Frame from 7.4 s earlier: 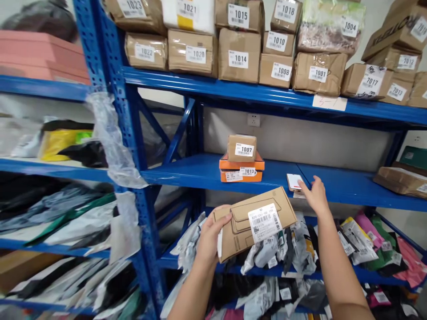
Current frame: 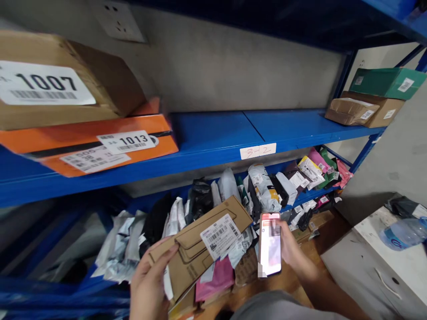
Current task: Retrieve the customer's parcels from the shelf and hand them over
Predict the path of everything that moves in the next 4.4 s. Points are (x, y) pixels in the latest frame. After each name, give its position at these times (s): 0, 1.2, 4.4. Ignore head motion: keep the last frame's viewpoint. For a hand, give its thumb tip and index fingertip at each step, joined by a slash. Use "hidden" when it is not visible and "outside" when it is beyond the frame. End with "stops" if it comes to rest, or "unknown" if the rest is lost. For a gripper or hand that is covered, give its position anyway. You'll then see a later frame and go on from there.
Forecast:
right hand: (274, 221)/(269, 225) (278, 259)/(271, 226) (275, 215)/(268, 227)

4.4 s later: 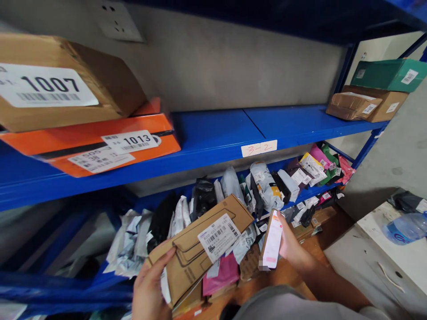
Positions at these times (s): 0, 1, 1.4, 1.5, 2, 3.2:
smartphone: (272, 240) (239, 133) (209, 131) (196, 130) (196, 130) hidden
small brown cardboard box labeled 1007: (67, 84) (67, 84) (67, 84) (67, 84) hidden outside
right hand: (277, 211)/(271, 223) (237, 115)/(236, 121) outside/(41, 18) unknown

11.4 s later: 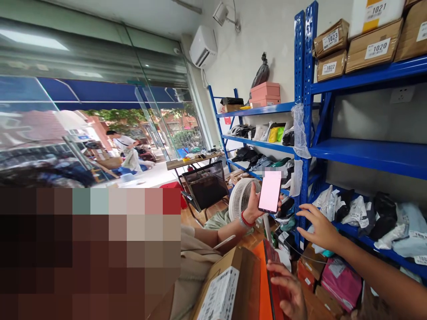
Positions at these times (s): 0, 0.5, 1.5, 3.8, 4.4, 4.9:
left hand: (255, 190)/(282, 194) (250, 186)/(277, 192) (248, 185)/(274, 192) (248, 184)/(272, 189) (250, 180)/(276, 187) (274, 280)/(274, 250)
right hand: (300, 225)/(295, 216) (289, 226)/(285, 219) (270, 231)/(267, 217) (261, 295)/(269, 275) (284, 294)/(275, 275) (366, 262)/(362, 223)

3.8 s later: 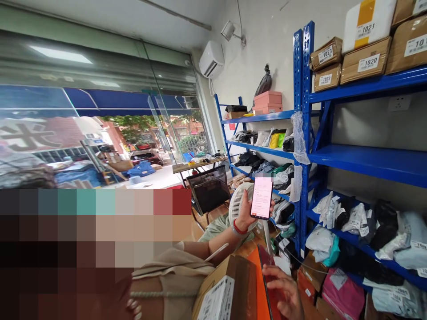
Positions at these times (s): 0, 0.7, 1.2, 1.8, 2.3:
smartphone: hidden hidden (367, 234) (346, 304) (341, 307)
left hand: (245, 190)/(268, 195) (248, 186)/(273, 193) (265, 287)/(268, 256) (336, 316)/(320, 294) outside/(318, 295)
right hand: (254, 302)/(263, 282) (275, 302)/(267, 282) (361, 273)/(358, 232) (344, 269)/(337, 279) (341, 283)/(331, 291)

